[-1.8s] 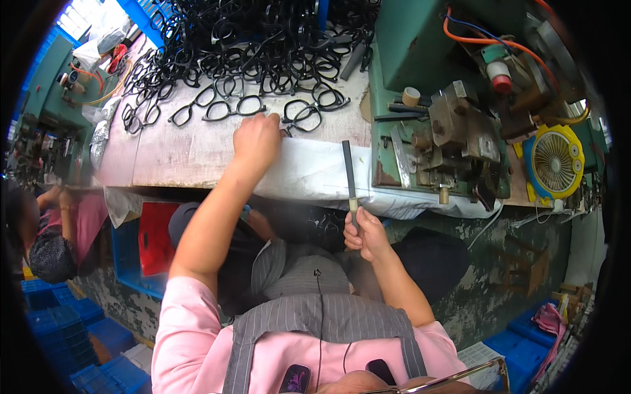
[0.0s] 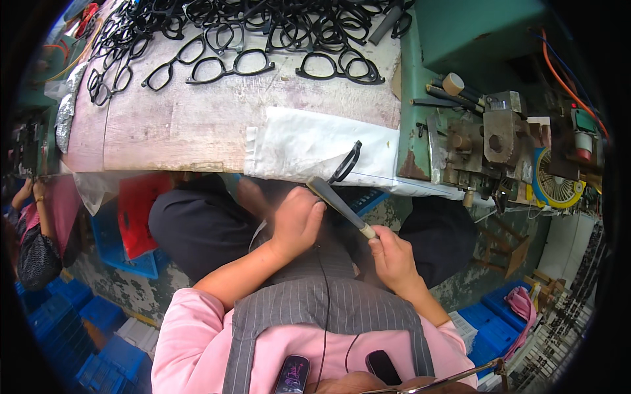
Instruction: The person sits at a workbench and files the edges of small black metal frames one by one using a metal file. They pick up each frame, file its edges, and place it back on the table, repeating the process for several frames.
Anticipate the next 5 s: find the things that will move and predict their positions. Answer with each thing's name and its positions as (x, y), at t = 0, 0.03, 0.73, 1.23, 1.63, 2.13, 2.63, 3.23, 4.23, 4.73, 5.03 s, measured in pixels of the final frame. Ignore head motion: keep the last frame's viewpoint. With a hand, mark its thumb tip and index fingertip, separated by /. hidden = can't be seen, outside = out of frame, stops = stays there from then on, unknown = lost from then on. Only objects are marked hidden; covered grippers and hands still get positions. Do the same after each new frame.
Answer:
flat metal file with handle: (347, 212) (350, 212) (343, 205) (342, 205) (334, 208) (327, 203) (322, 189) (323, 193) (326, 201) (319, 183) (321, 195)
right hand: (372, 237)/(372, 228) (370, 240)/(371, 230) (365, 233)/(375, 234) (361, 231)/(371, 231) (359, 236)/(369, 235) (352, 230)/(361, 229) (349, 215)/(359, 215) (352, 218)/(363, 219) (348, 228)/(359, 230) (344, 217)/(357, 222) (346, 223)/(358, 227)

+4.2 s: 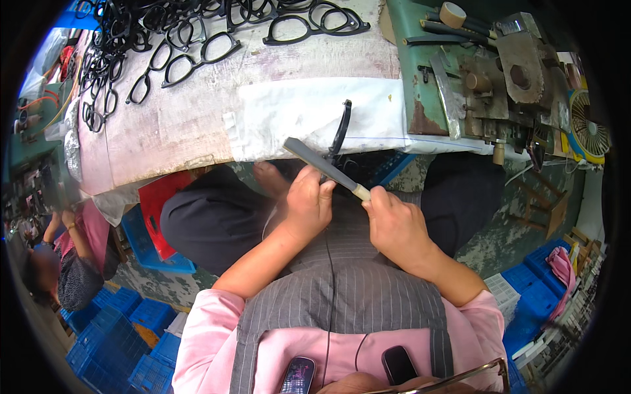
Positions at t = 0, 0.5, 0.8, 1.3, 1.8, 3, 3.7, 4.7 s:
flat metal file with handle: (333, 173) (321, 155) (326, 169) (316, 150) (317, 154) (312, 163) (349, 165) (374, 142)
left hand: (330, 178)/(324, 168) (333, 178)/(328, 175) (335, 178)/(329, 177) (334, 178)/(326, 167) (327, 174)/(325, 170) (325, 174)/(323, 169) (325, 174)/(321, 173) (328, 179)/(336, 176)
right hand: (363, 201)/(375, 202) (355, 189)/(370, 193) (358, 196)/(372, 200) (350, 180)/(365, 184) (352, 185)/(367, 188) (353, 189)/(369, 191) (376, 189)/(388, 190) (380, 178)/(359, 181)

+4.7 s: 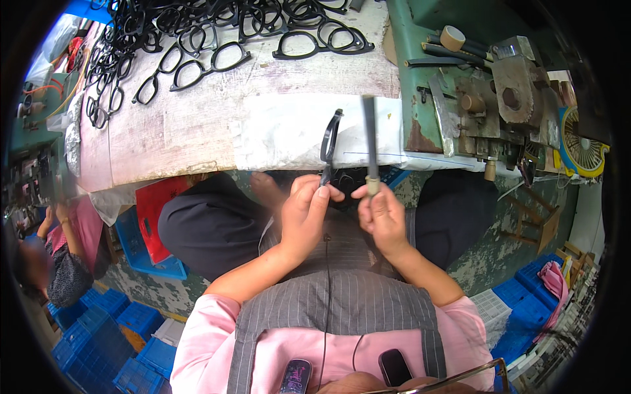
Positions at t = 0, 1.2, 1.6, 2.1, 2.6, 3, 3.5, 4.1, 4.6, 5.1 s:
flat metal file with handle: (372, 158) (334, 181) (335, 181) (326, 170) (320, 157) (337, 146) (339, 133) (362, 144) (326, 150) (310, 152)
left hand: (327, 191)/(334, 189) (333, 187)/(333, 184) (333, 185)/(331, 186) (331, 184)/(330, 188) (325, 184)/(326, 184) (306, 178)/(313, 178) (307, 182)/(312, 180) (314, 183)/(316, 179) (326, 188)/(326, 185) (325, 188)/(321, 187)
right hand: (376, 192)/(356, 195) (360, 212)/(375, 212) (361, 207)/(377, 207) (354, 198)/(368, 200) (347, 187)/(361, 188) (365, 173)/(357, 201) (365, 163)/(356, 188) (376, 161)/(370, 188) (349, 187)/(350, 190) (337, 182)/(349, 181)

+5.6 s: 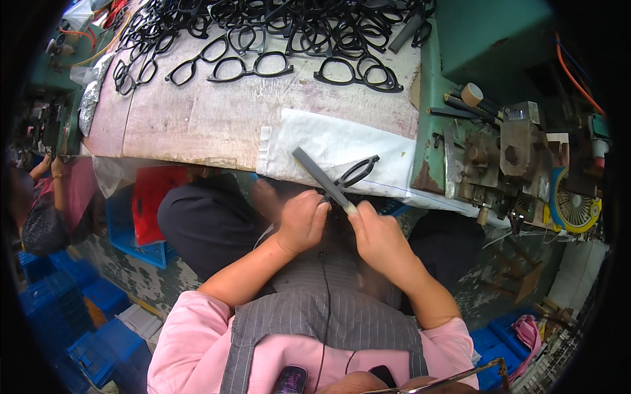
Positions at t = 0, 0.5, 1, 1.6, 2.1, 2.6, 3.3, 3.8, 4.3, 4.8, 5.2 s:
flat metal file with handle: (329, 186) (314, 184) (315, 180) (333, 187) (315, 185) (334, 186) (326, 185) (394, 169) (402, 155) (397, 158) (399, 164)
left hand: (328, 205)/(326, 206) (324, 202)/(326, 200) (324, 200)/(323, 197) (321, 197)/(322, 196) (319, 195)/(320, 196) (317, 193)/(317, 194) (318, 193)/(317, 196) (321, 208)/(317, 200) (333, 230)/(328, 219) (294, 10)/outside (333, 19)/(324, 8)
right hand: (348, 214)/(360, 216) (341, 215)/(352, 215) (344, 210)/(354, 209) (346, 207)/(355, 205) (342, 213)/(350, 211) (348, 207)/(355, 205) (346, 207)/(355, 205) (387, 207)/(384, 198) (400, 186)/(390, 194) stops

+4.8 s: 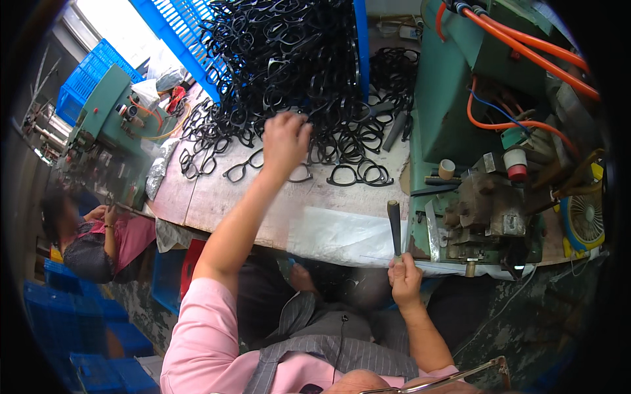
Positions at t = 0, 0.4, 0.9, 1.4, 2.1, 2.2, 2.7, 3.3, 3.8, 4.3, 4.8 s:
flat metal file with handle: (396, 236) (398, 241) (393, 237) (394, 240) (393, 248) (394, 248) (391, 257) (348, 265) (356, 277) (357, 277) (349, 268)
black eyeglass frame: hidden hidden hidden hidden (314, 182) (332, 241) (348, 255) (351, 262) stops
tangled bunch of black eyeglass frames: (330, 140) (343, 147) (350, 177) (358, 175) stops
left hand: (309, 129)/(306, 119) (339, 131)/(334, 121) (334, 189)/(329, 173) (335, 208)/(329, 200) (305, 216)/(302, 218) (320, 256)/(318, 260) (344, 275)/(343, 277) (344, 277)/(337, 281) stops
right hand: (396, 260)/(391, 266) (396, 262)/(392, 266) (392, 263)/(387, 268) (400, 259)/(387, 272) (404, 261)/(391, 277) (404, 262)/(388, 276) (392, 278)/(377, 284) (359, 283)/(369, 287) (362, 294)/(372, 298) (366, 295)/(375, 299) (359, 287)/(370, 292)

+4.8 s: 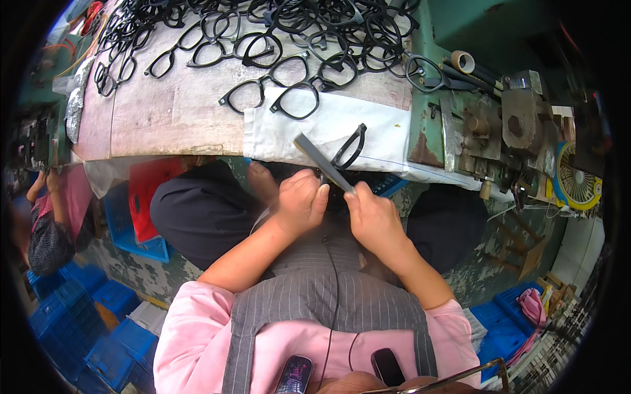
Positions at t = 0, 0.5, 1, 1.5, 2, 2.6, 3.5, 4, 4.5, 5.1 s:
flat metal file with handle: (330, 170) (328, 163) (332, 175) (324, 167) (322, 163) (349, 139) (398, 165) (352, 192) (346, 185) (336, 166)
left hand: (327, 186)/(318, 192) (326, 186)/(319, 191) (329, 188)/(319, 193) (326, 185)/(319, 190) (327, 187)/(318, 192) (323, 183)/(314, 189) (329, 189)/(331, 196) (333, 186)/(332, 191) stops
right hand: (346, 196)/(359, 202) (346, 188)/(357, 192) (348, 201)/(360, 204) (344, 193)/(357, 197) (344, 190)/(357, 194) (367, 177)/(379, 171) (395, 190)/(373, 190) (372, 216)/(380, 214) (360, 210)/(371, 212) (352, 193)/(362, 196)

